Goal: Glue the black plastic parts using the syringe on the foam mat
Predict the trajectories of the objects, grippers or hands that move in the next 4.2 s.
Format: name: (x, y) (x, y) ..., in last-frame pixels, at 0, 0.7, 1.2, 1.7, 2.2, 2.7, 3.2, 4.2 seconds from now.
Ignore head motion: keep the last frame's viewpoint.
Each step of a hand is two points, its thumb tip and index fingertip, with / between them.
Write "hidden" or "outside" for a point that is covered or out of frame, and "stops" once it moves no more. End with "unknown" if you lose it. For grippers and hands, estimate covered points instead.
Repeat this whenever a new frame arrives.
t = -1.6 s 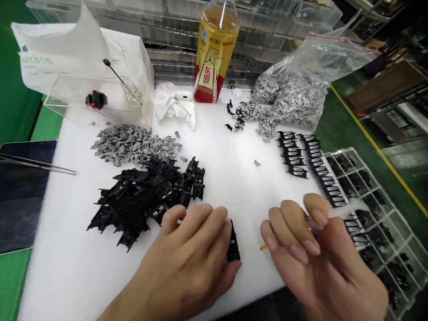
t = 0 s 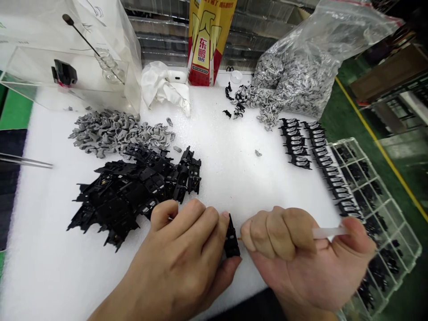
clear syringe with orange needle: (310, 234) (313, 237) (314, 241) (327, 260) (324, 260) (313, 274) (307, 244) (308, 247)
right hand: (368, 216)/(315, 254) (375, 221)/(318, 255) (377, 229)/(319, 261) (418, 261)/(324, 278) (409, 257)/(325, 275) outside/(318, 296) (373, 229)/(309, 263) (376, 235)/(312, 266)

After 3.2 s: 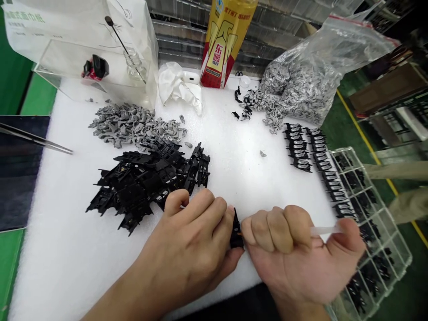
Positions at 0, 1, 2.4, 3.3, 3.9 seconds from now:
clear syringe with orange needle: (308, 232) (308, 235) (317, 249) (316, 252) (283, 131)
left hand: (242, 240)/(233, 216) (243, 241)/(232, 216) (244, 242)/(233, 216) (244, 244)/(232, 217) (235, 242)/(215, 231)
right hand: (366, 217)/(308, 249) (368, 223)/(311, 253) (411, 247)/(318, 269) (384, 244)/(317, 264) (303, 119)/(267, 146)

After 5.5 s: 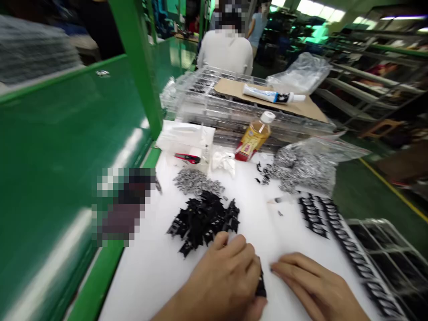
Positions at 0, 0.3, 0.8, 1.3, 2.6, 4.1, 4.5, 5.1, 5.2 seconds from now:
small grey plastic insert: hidden (279, 268) (273, 268) (271, 270) (265, 277) (262, 273) hidden hidden hidden
left hand: (272, 301)/(256, 271) (271, 297)/(261, 271) (270, 295)/(263, 269) (270, 295)/(260, 273) (270, 293)/(257, 274) (270, 294)/(265, 264) (268, 301)/(250, 270) (270, 301)/(253, 272) (269, 298)/(254, 274)
right hand: (287, 277)/(274, 270) (286, 270)/(279, 273) (281, 268)/(278, 274) (279, 271)/(279, 277) (274, 281)/(269, 284) (302, 210)/(303, 213) unknown

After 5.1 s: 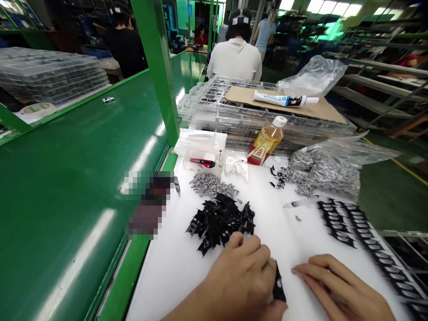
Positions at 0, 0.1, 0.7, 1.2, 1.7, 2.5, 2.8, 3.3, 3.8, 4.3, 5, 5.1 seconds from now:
clear syringe with orange needle: (299, 203) (299, 203) (299, 203) (299, 203) (299, 203) (299, 203) (299, 203) (299, 203) (299, 203) (355, 246) (390, 301) (387, 294)
black plastic chassis part: (278, 283) (277, 282) (277, 279) (277, 279) (280, 270) (287, 266) (299, 269) (350, 242) hidden hidden (351, 245) (351, 245)
black plastic chassis part: hidden hidden hidden hidden hidden hidden hidden hidden hidden (288, 276) (294, 299) (293, 300)
small grey plastic insert: hidden hidden hidden (274, 280) (279, 267) (287, 263) (299, 266) hidden hidden hidden hidden hidden
small grey plastic insert: (293, 270) (293, 269) (278, 278) (280, 280) (283, 274) (288, 268) (301, 273) hidden hidden hidden hidden hidden
left hand: (286, 303)/(267, 273) (285, 300)/(268, 274) (284, 295)/(270, 276) (284, 298)/(275, 272) (273, 282)/(291, 255) (273, 266)/(286, 264) (275, 264)/(288, 262) (280, 269)/(294, 273) (257, 233)/(254, 228) (270, 259)/(287, 260) (288, 320)/(297, 289) outside/(297, 288)
right hand: (308, 279)/(296, 270) (308, 280)/(299, 277) (288, 287)/(279, 290) (302, 278)/(308, 290) (298, 281)/(286, 258) (302, 277)/(294, 260) (321, 276)/(315, 263) (368, 252)/(359, 241) (337, 244)/(339, 229) (358, 246)/(345, 254) (422, 301)/(407, 305) (407, 295)/(396, 301)

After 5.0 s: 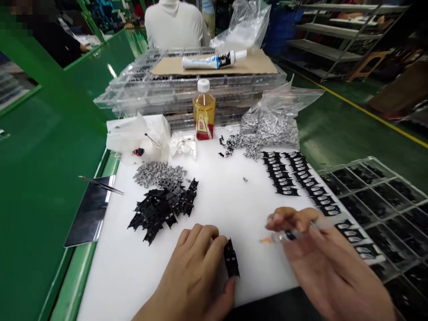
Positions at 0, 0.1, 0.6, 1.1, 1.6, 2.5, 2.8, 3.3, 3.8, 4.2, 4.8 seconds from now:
clear syringe with orange needle: (300, 233) (296, 228) (289, 254) (288, 263) (286, 260) (294, 270) (292, 268) (288, 272) (300, 282) (304, 282) (287, 268)
left hand: (227, 277)/(231, 249) (228, 281)/(232, 249) (233, 269)/(230, 249) (234, 266)/(229, 250) (234, 267)/(231, 248) (234, 267)/(230, 249) (234, 267)/(230, 249) (234, 267)/(230, 249) (239, 269)/(230, 248) stops
right hand: (312, 227)/(302, 234) (301, 225)/(293, 233) (314, 235)/(289, 266) (309, 244)/(288, 273) (302, 241)/(287, 274) (318, 256)/(295, 285) (311, 252)/(292, 282) (309, 263)/(285, 289) (306, 260)/(297, 302) (320, 266)/(298, 305) (289, 257)/(289, 285)

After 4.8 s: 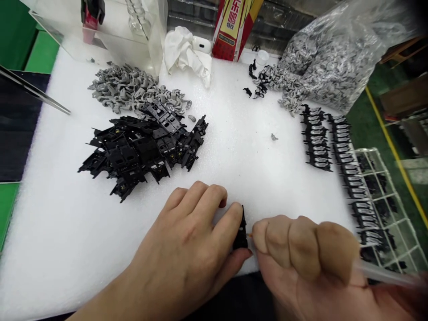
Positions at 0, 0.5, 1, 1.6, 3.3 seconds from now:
left hand: (248, 246)/(238, 217) (248, 243)/(238, 217) (247, 243)/(237, 217) (247, 244)/(237, 218) (240, 254)/(231, 224)
right hand: (404, 271)/(339, 285) outside/(334, 286) outside/(335, 290) (425, 279)/(337, 292) unknown

